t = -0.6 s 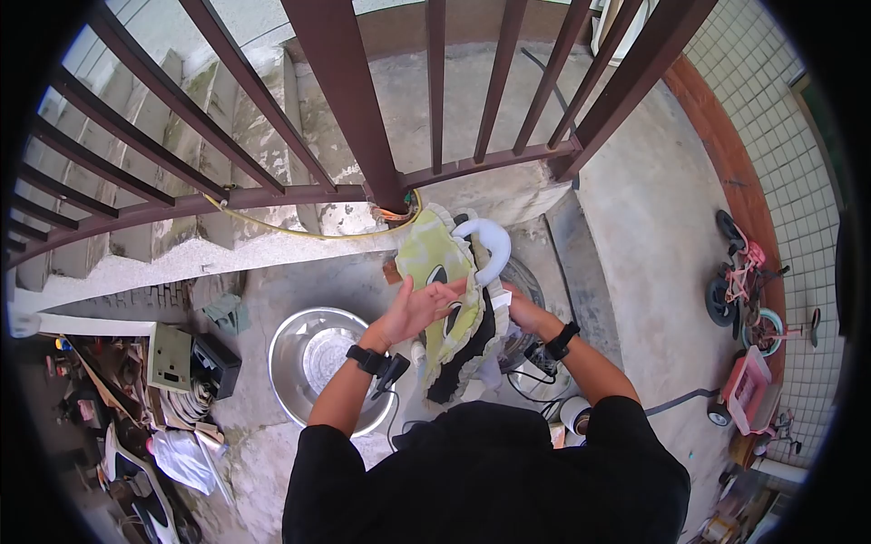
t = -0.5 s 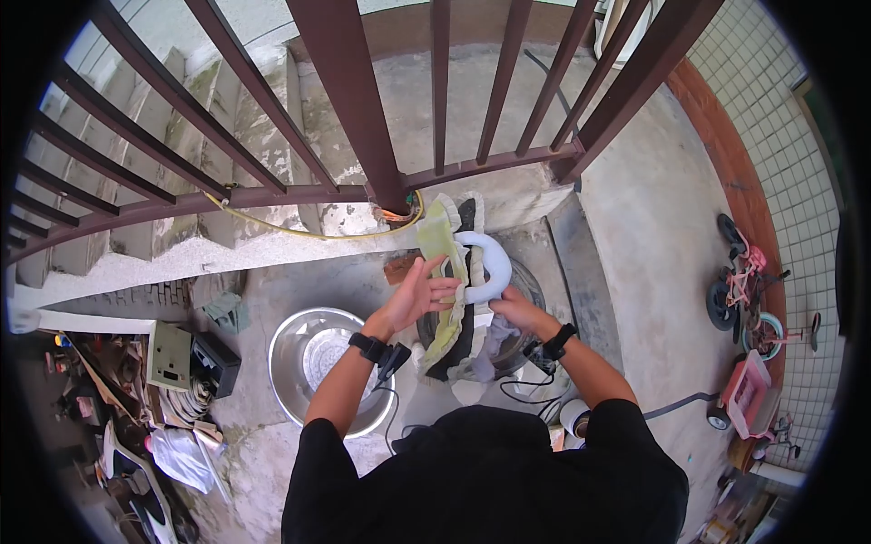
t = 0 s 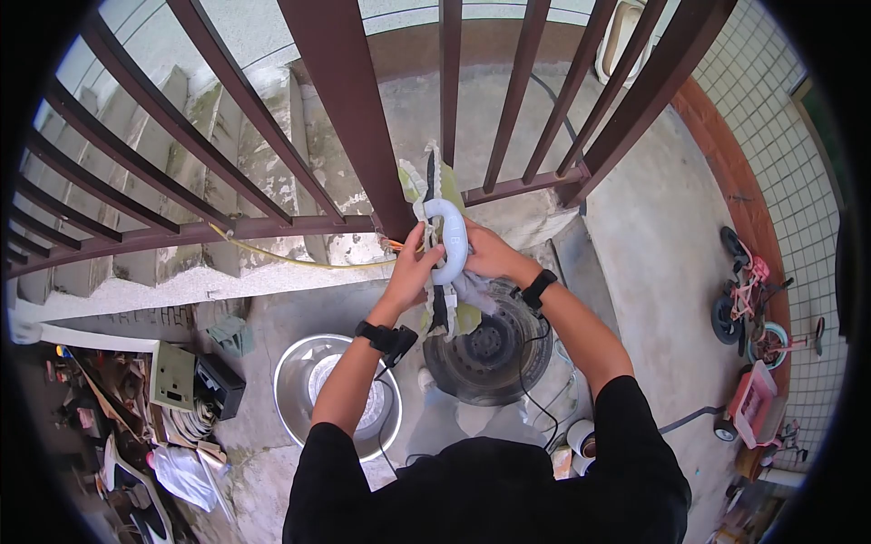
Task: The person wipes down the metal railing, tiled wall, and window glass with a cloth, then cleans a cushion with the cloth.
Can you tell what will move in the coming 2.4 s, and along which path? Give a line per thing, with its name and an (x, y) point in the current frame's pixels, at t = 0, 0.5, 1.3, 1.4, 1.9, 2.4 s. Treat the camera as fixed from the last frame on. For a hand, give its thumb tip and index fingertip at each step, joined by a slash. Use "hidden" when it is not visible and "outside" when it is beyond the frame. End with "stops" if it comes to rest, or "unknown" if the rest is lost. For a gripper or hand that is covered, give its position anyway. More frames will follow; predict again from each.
yellow-green frilled cushion with white handle: (440, 239) (417, 193) (412, 174) (413, 171) (413, 195) (413, 195)
grey cleaning cloth: (475, 291) (455, 246) (435, 201) (438, 201) (547, 309) (616, 331)
left hand: (442, 248)/(422, 223) (422, 217)/(397, 178) (422, 215)/(394, 199) (420, 225)/(389, 210) (418, 298)/(420, 291) (454, 388)/(459, 379)
right hand: (452, 264)/(441, 239) (436, 217)/(419, 187) (439, 198)/(433, 179) (445, 200)/(439, 180) (557, 310)/(560, 293) (616, 336)/(618, 322)

